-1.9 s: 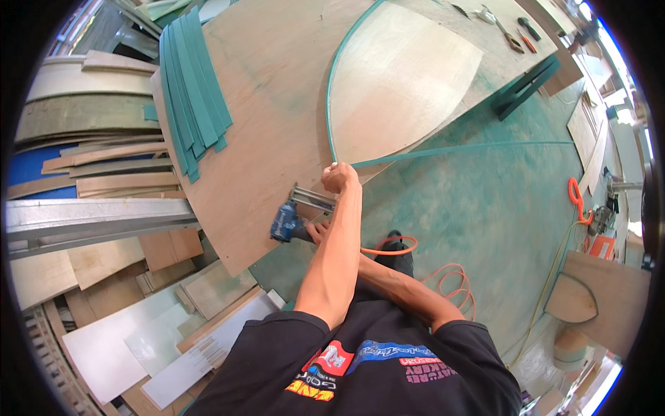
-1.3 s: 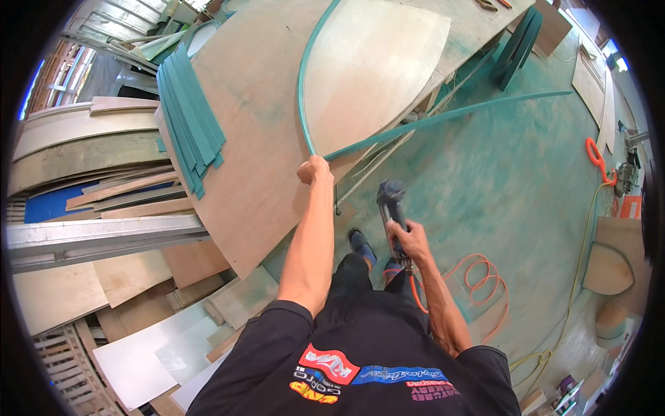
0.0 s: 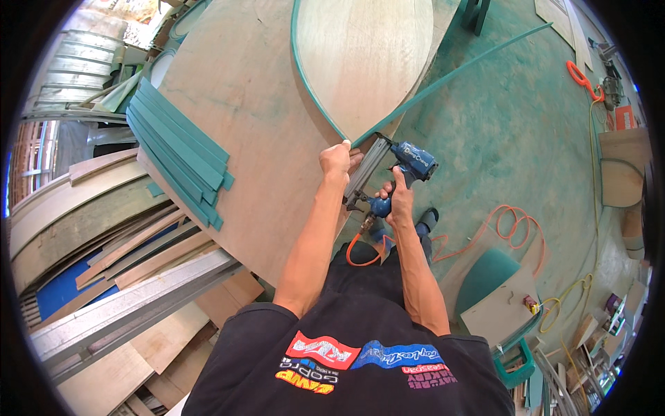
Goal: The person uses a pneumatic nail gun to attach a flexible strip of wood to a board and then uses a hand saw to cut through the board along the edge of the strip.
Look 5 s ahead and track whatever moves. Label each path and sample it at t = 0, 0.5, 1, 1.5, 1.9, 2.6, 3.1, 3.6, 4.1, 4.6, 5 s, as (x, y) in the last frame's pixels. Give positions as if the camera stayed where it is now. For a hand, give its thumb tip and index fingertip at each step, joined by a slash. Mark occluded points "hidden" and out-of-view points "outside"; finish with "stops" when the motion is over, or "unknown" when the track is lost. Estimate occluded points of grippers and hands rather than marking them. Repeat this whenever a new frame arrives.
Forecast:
long flexible teal wood strip: (445, 79) (447, 77) (427, 86) (431, 83) (435, 83) (434, 85) (431, 88) (374, 128) (376, 121) (376, 121) (384, 122)
left hand: (347, 140)/(349, 144) (405, 116)/(386, 101) (405, 110)/(395, 107) (411, 110)/(400, 108) (411, 111)/(402, 109) (416, 109)/(404, 108) (417, 109)/(403, 106) (411, 103)/(401, 102) (412, 96)/(400, 92) (412, 99)/(401, 94) (417, 100)/(410, 97)

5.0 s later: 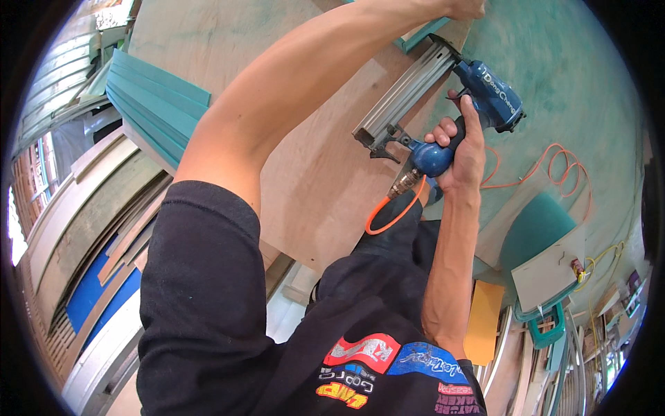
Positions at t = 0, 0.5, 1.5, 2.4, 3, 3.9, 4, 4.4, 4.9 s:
blue pneumatic nail gun: (452, 106) (454, 107) (457, 102) (456, 100) (453, 102) (452, 107) (452, 107) (432, 131) (430, 129)
right hand: (470, 99)/(452, 96) (471, 99)/(453, 96) (471, 93)/(455, 95) (469, 93)/(452, 94) (465, 97)/(447, 99) (463, 101)/(443, 104) (464, 101)/(442, 104) (453, 130)/(423, 125) (452, 127)/(424, 122)

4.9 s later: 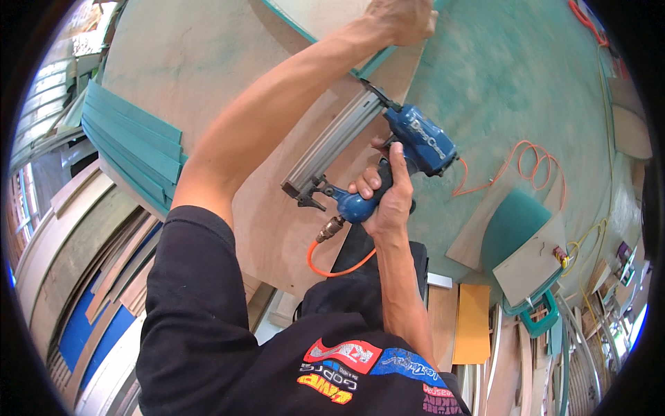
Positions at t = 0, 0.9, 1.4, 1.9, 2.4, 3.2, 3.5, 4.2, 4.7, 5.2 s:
blue pneumatic nail gun: (380, 150) (383, 149) (381, 148) (384, 146) (384, 147) (384, 146) (383, 146) (456, 193) (504, 246) (533, 182)
arch-shaped plywood board with teal edging: (324, 14) (324, 14) (324, 14) (324, 14) (324, 14) (324, 14) (324, 14) (324, 14) (324, 14) outside
long flexible teal wood strip: (379, 58) (443, 1) (371, 63) (368, 64) (368, 65) (366, 64) (365, 64) (440, 0) outside outside
left hand: (428, 20)/(414, 18) (429, 20)/(418, 22) (429, 16)/(408, 19) (426, 14)/(404, 19) (426, 14)/(405, 18) (424, 14)/(404, 19) (424, 13)/(404, 18) (425, 20)/(403, 25) (292, 51)/(299, 56) (341, 120)/(324, 109)
right hand: (402, 145)/(374, 144) (407, 146)/(376, 143) (405, 147)/(372, 144) (403, 145)/(369, 143) (403, 147)/(369, 144) (399, 145)/(368, 140) (398, 144)/(368, 140) (478, 196)/(452, 182) (524, 247)/(512, 240) (547, 178)/(534, 176)

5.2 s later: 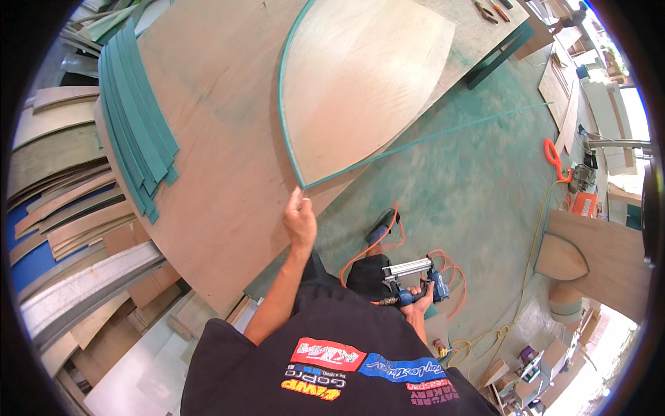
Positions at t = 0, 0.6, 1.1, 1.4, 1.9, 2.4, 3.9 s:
blue pneumatic nail gun: (419, 283) (471, 232) (488, 192) (491, 119) (478, 92) (465, 78) (463, 108)
arch-shaped plywood board with teal edging: (359, 83) (372, 71) (372, 70) (372, 64) (368, 63) (376, 54) (358, 60)
long flexible teal wood strip: (431, 138) (455, 120) (447, 103) (447, 108) (439, 86) (440, 62) (454, 70)
left hand: (300, 197)/(293, 184) (404, 141)/(395, 123) (395, 140)/(385, 135) (397, 141)/(386, 135) (390, 141)/(377, 136) (411, 115)/(403, 97) (428, 93)/(433, 72)
right hand: (432, 283)/(421, 279) (485, 228)/(473, 226) (497, 187)/(485, 184) (492, 115)/(489, 123) (474, 91)/(475, 101) (463, 78)/(461, 86) (469, 103)/(458, 108)

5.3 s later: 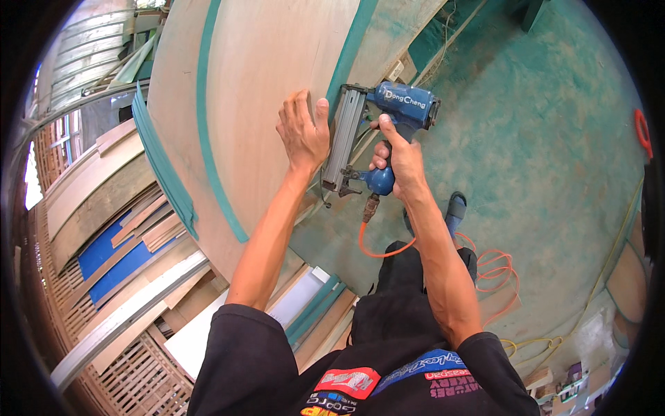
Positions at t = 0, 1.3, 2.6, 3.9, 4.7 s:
blue pneumatic nail gun: (382, 123) (386, 124) (481, 194) (494, 238) (479, 242)
long flexible teal wood strip: (348, 54) (348, 59) (352, 55) (459, 101) (537, 110)
left hand: (323, 102)/(306, 92) (322, 103)/(304, 88) (318, 88)/(299, 79) (376, 138)/(361, 111) (411, 94)/(402, 87)
right hand: (383, 116)/(374, 127) (383, 119)/(377, 132) (486, 186)/(478, 191) (499, 235)/(494, 233) (479, 240)/(478, 240)

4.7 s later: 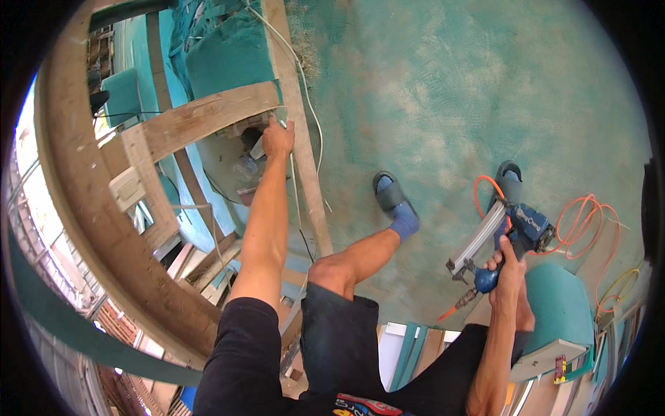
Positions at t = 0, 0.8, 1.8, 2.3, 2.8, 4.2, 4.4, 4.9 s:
blue pneumatic nail gun: (504, 237) (515, 237) hidden hidden outside hidden hidden hidden
silver strip of brad nails: (282, 123) hidden hidden outside outside hidden hidden hidden
left hand: (284, 126)/(273, 128) (275, 115)/(269, 112) unknown
right hand: (502, 235)/(502, 232) (515, 237)/(513, 236) unknown

